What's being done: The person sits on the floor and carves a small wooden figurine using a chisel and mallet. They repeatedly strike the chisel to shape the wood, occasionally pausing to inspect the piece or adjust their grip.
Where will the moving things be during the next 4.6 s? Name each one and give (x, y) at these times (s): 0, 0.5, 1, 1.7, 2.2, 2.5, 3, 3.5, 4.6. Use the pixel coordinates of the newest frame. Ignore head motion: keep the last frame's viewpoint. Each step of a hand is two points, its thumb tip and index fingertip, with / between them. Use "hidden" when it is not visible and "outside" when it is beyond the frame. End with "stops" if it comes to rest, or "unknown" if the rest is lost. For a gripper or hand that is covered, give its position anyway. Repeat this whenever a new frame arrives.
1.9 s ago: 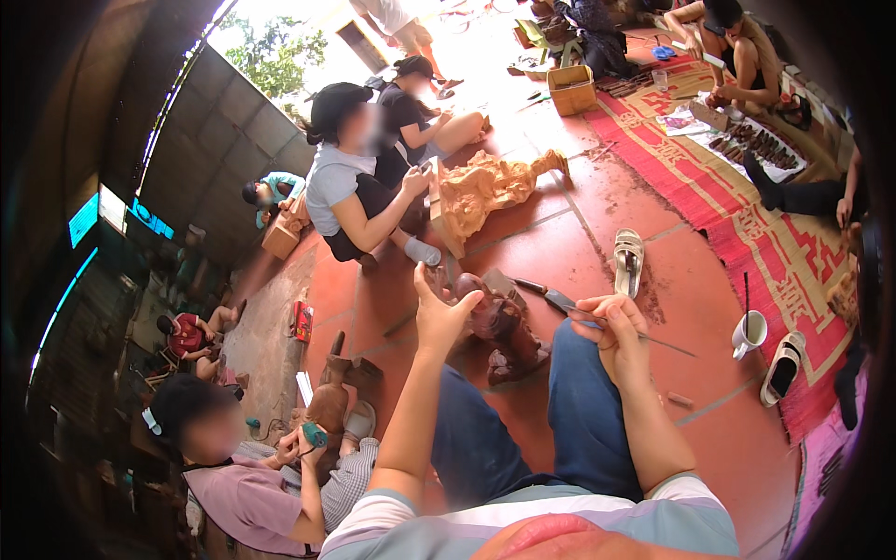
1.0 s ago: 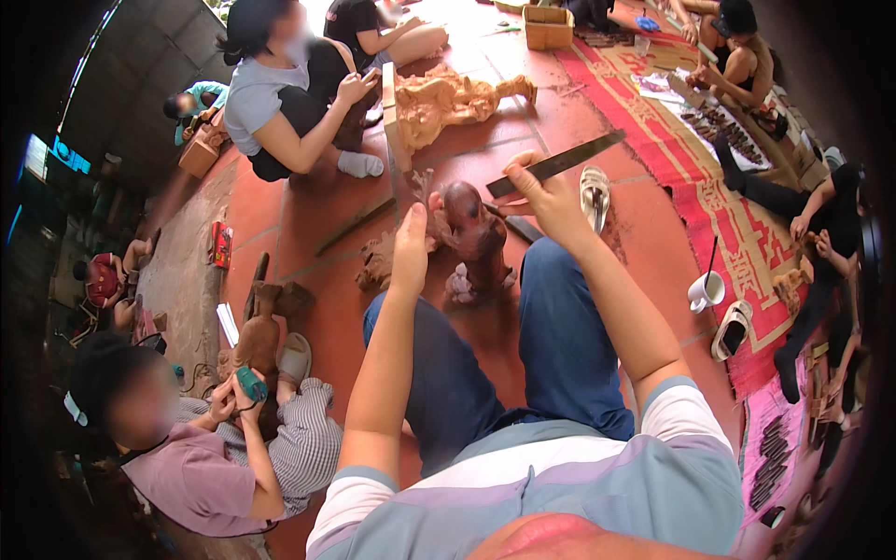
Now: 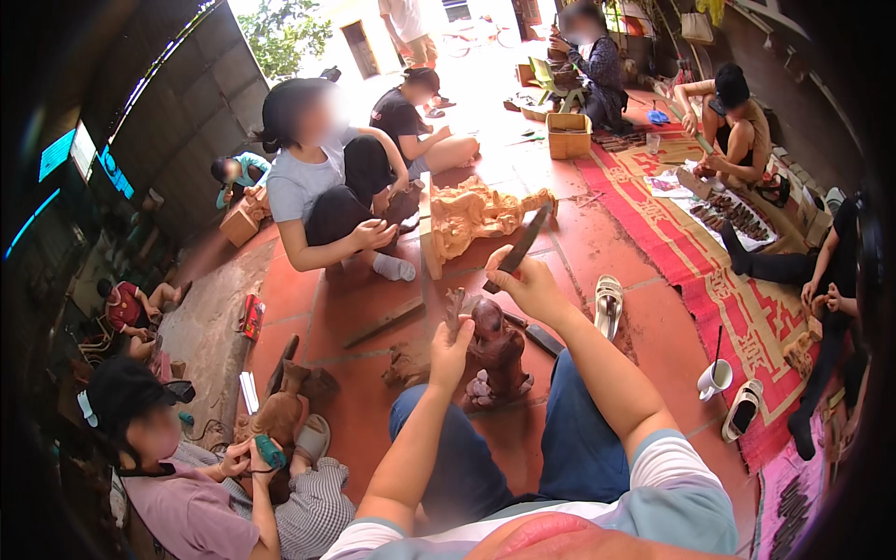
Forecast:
dark reddish-brown wooden figurine: (491, 343) (493, 361) (474, 369) (489, 371) (487, 373) (486, 368) (486, 368) (482, 382) (490, 387)
long flat dark metal chisel blade: (519, 248) (544, 257) (501, 326) (511, 277) (532, 265) (560, 304) (560, 304) (476, 332) (451, 325)
left hand: (466, 322)/(469, 319) (457, 345)/(463, 346) (442, 346)/(452, 348) (456, 353)/(471, 352) (436, 357)/(457, 339) (411, 314)/(410, 306) outside (434, 334)/(457, 326) (434, 350)/(462, 332)
right hand: (489, 274)/(491, 270) (503, 276)/(501, 270) (479, 360)/(476, 351) (489, 325)/(491, 318) (506, 300)/(507, 292) (526, 311)/(533, 299) (522, 314)/(528, 302) (480, 360)/(477, 354) (469, 362)/(465, 350)

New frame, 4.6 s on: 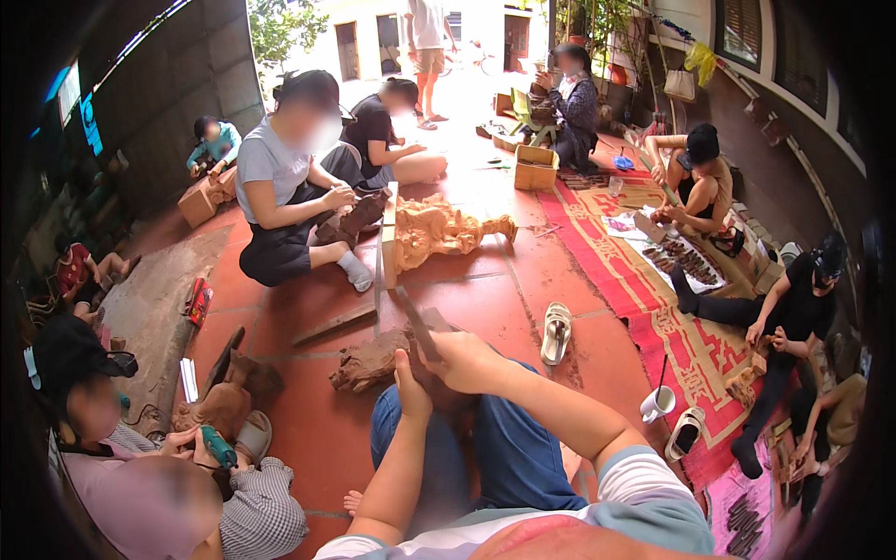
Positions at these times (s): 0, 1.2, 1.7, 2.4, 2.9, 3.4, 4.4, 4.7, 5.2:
dark reddish-brown wooden figurine: (445, 393) (448, 390) (449, 390) (450, 374) (454, 380) (453, 383) (454, 374) (448, 384) (451, 377)
long flat dark metal chisel blade: (417, 326) (425, 330) (424, 314) (447, 283) (456, 289) (457, 296) (480, 279) (451, 307) (466, 271)
left hand: (392, 353)/(420, 338) (397, 354)/(426, 344) (405, 350)/(431, 343) (407, 349)/(433, 340) (407, 351)/(435, 342) (401, 352)/(432, 343) (403, 352)/(435, 345) (399, 351)/(427, 342) (404, 349)/(432, 354)
right hand: (432, 364)/(430, 353) (433, 354)/(437, 346) (431, 355)/(430, 342) (447, 327)/(448, 321) (451, 326)/(454, 322) (448, 344)/(449, 339) (460, 311)/(463, 308) (439, 355)/(440, 346) (449, 317)/(449, 310)

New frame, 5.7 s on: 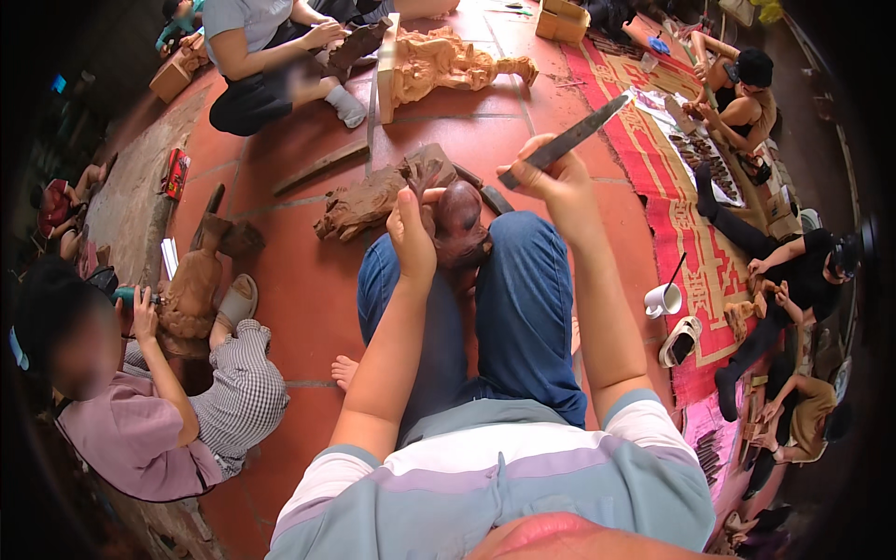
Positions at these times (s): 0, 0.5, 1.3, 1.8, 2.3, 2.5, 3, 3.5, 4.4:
dark reddish-brown wooden figurine: (458, 227) (445, 242) (453, 227) (442, 245) (451, 237) (446, 233) (448, 244) (447, 250) (448, 229)
long flat dark metal chisel blade: (563, 143) (409, 145) (503, 102) (458, 156) (438, 145) (434, 157) (417, 158) (411, 162) (431, 138)
left hand: (396, 192)/(440, 195) (385, 194)/(414, 181) (390, 193)/(424, 179) (397, 157)/(423, 153) (400, 164)/(424, 169) (398, 165)/(425, 164) (398, 161)/(421, 176) (394, 160)/(423, 158) (376, 168)/(422, 163)
right hand: (511, 169)/(516, 158) (430, 191)/(433, 181) (474, 146)/(471, 140) (444, 208)/(442, 196) (439, 196)/(436, 198) (437, 182)/(438, 180) (426, 207)/(427, 205) (419, 199)/(425, 199) (434, 185)/(442, 180)

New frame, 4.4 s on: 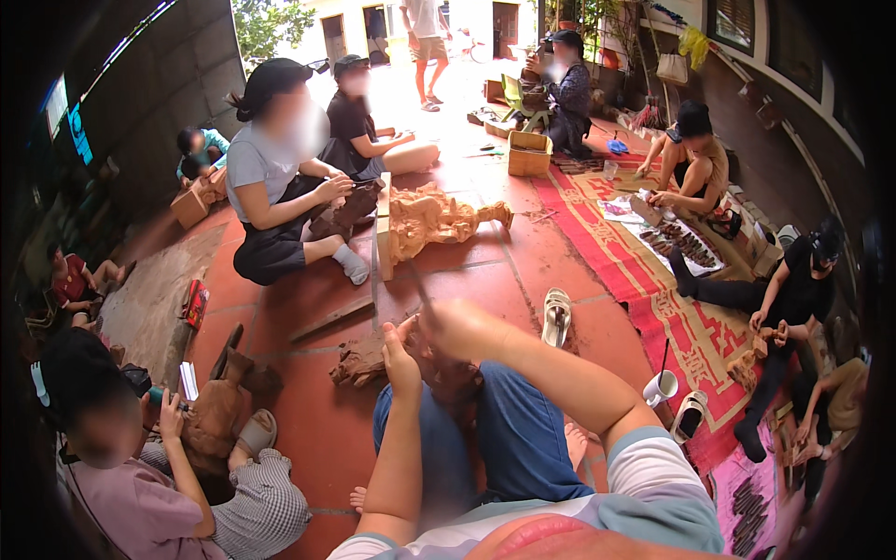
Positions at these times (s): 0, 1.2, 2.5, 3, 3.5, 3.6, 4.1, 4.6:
dark reddish-brown wooden figurine: (447, 372) (443, 371) (447, 371) (452, 368) (457, 368) (496, 375) stops
long flat dark metal chisel blade: (424, 300) (437, 292) (459, 290) (496, 280) (519, 310) (527, 314) (511, 325) (531, 347)
left hand: (383, 326)/(420, 319) (383, 326)/(419, 317) (383, 325)/(420, 315) (386, 324)/(421, 317) (393, 327)/(405, 313) (416, 339)/(413, 320) (463, 348)/(447, 328) (462, 374)/(464, 356)
right hand: (430, 338)/(436, 333) (430, 330)/(435, 328) (451, 339)/(453, 336) (464, 326)/(466, 323) (479, 317)/(485, 309) (486, 315)/(494, 307) (487, 321)/(494, 322) (517, 332)/(521, 339)

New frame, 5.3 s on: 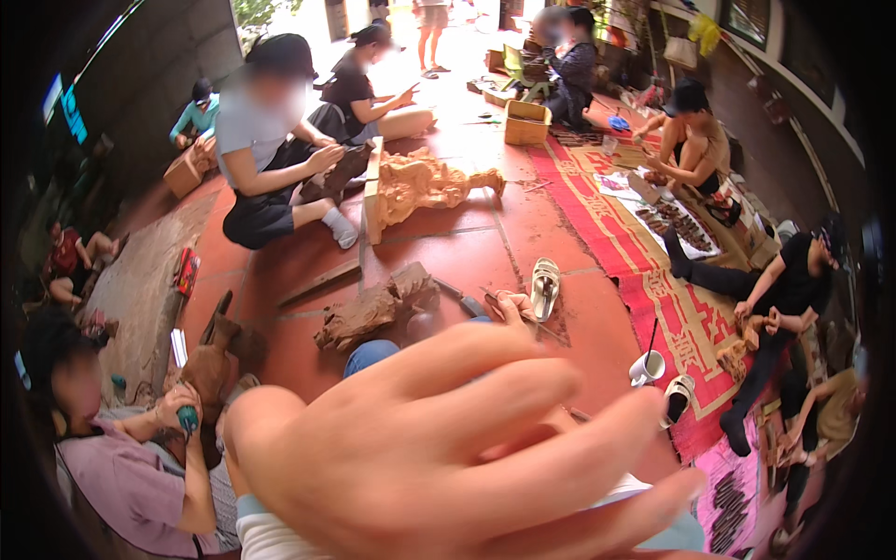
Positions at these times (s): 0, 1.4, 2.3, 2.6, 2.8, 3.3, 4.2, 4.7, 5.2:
dark reddish-brown wooden figurine: (421, 326) (425, 339) (430, 339) (431, 337) (429, 343) (432, 344) (443, 337) stops
long flat dark metal chisel blade: (525, 316) (467, 308) (489, 293) (479, 302) (491, 292) (485, 289) (501, 278) (485, 259) (497, 222)
left hand: (625, 472)/(692, 468) (377, 295)/(411, 279) (383, 300)/(413, 288) (385, 299)/(412, 289) (386, 302)/(409, 295) (392, 300)/(411, 291) (400, 301)/(425, 305) stops
right hand: (504, 298)/(505, 302) (445, 307)/(444, 301) (451, 298)/(453, 291) (448, 302)/(450, 294) (458, 292)/(462, 286) (457, 289)/(462, 287) (466, 274)/(466, 272) (457, 269)/(460, 266) (458, 243)/(469, 240)

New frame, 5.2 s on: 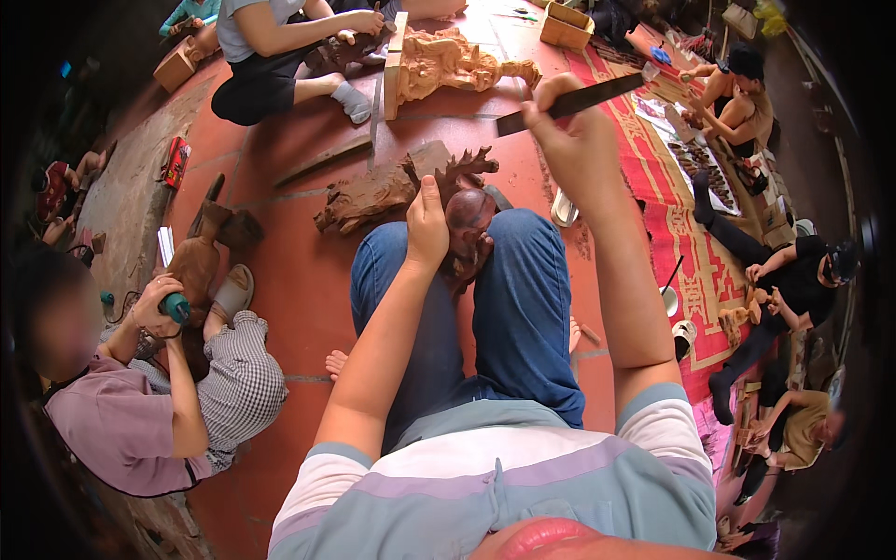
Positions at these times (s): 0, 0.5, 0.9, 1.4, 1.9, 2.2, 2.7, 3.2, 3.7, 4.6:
long flat dark metal chisel blade: (570, 104) (537, 79) (509, 121) (513, 126) (604, 100) (569, 107) (538, 107) (518, 119) (523, 136) (518, 127)
right hand: (519, 117)/(532, 116) (501, 110)/(510, 102) (489, 132)/(500, 126) (488, 139)/(502, 132) (545, 104)/(561, 110) (517, 126)/(529, 122) (499, 135)/(509, 125) (493, 133)/(502, 124) (502, 132)/(516, 128) (492, 138)/(506, 136)

